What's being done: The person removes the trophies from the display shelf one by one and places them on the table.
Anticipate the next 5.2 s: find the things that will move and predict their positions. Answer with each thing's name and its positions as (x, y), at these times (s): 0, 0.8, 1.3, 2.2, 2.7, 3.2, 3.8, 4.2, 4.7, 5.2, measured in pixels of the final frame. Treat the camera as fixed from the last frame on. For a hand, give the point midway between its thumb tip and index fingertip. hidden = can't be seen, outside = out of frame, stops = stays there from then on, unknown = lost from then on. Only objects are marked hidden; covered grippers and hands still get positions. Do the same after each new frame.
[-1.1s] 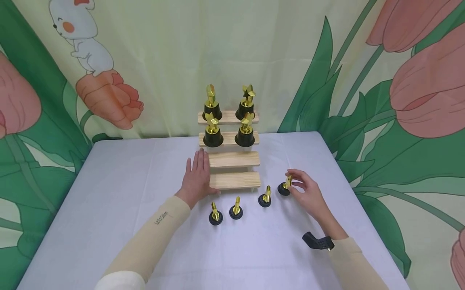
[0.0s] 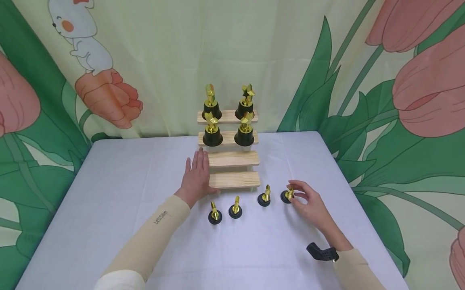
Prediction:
right hand: (292, 190) (295, 188) (295, 187) (295, 182) (295, 164) (283, 150) (271, 138) (265, 129) (256, 121) (251, 117)

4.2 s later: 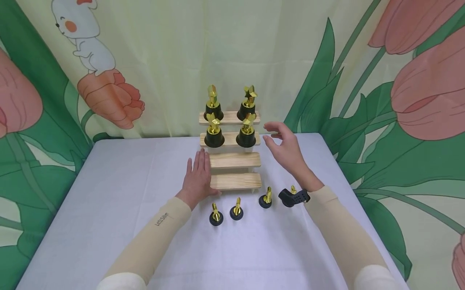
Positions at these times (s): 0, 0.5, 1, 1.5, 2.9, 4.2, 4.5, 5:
gold star trophy with black base: (246, 132) (246, 132) (246, 132) (246, 132) (254, 135) (273, 142) (275, 146) (276, 157)
right hand: (267, 130) (258, 122) (253, 118) (249, 118) (255, 119) (278, 125) (280, 130) (279, 142)

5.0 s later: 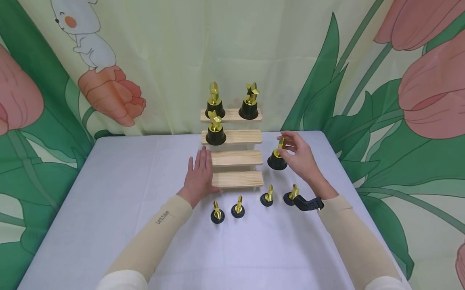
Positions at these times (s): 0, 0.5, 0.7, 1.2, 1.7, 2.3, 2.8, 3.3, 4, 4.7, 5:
gold star trophy with black base: (278, 155) (277, 161) (275, 164) (273, 170) (272, 174) stops
right hand: (282, 141) (280, 148) (279, 150) (276, 156) (275, 162) (275, 164) (278, 161) stops

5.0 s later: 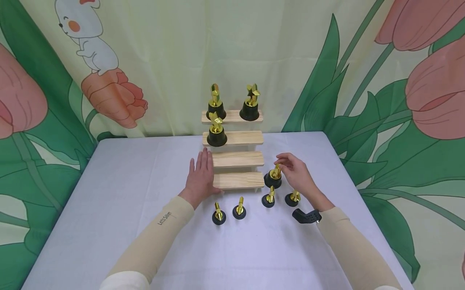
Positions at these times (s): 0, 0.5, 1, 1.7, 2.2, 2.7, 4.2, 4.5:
right hand: (281, 161) (280, 158) (278, 148) (261, 134) (249, 129) (235, 121) (220, 118) (221, 118)

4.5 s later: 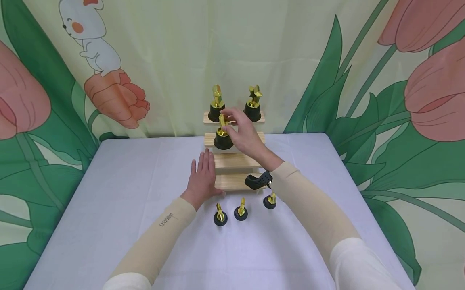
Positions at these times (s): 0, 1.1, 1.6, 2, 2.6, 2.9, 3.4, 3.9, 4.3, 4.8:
gold star trophy with black base: (223, 135) (228, 136) (234, 134) (239, 135) (253, 138) (257, 140) (267, 140) (278, 142) (287, 142) (296, 149)
right hand: (223, 120) (228, 119) (235, 117) (241, 117) (258, 121) (263, 122) (273, 123) (286, 124) (297, 125) (306, 132)

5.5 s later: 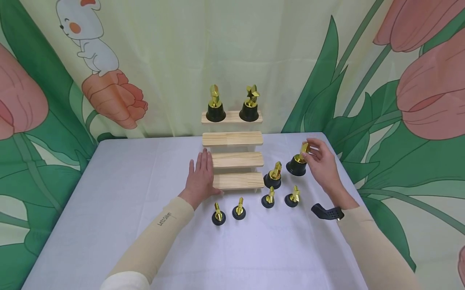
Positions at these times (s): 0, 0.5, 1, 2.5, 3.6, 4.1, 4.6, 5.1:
gold star trophy with black base: (298, 162) (298, 169) (297, 173) (295, 180) stops
right hand: (307, 146) (306, 153) (305, 158) (303, 162) (294, 132) (287, 119) (278, 108) (269, 99)

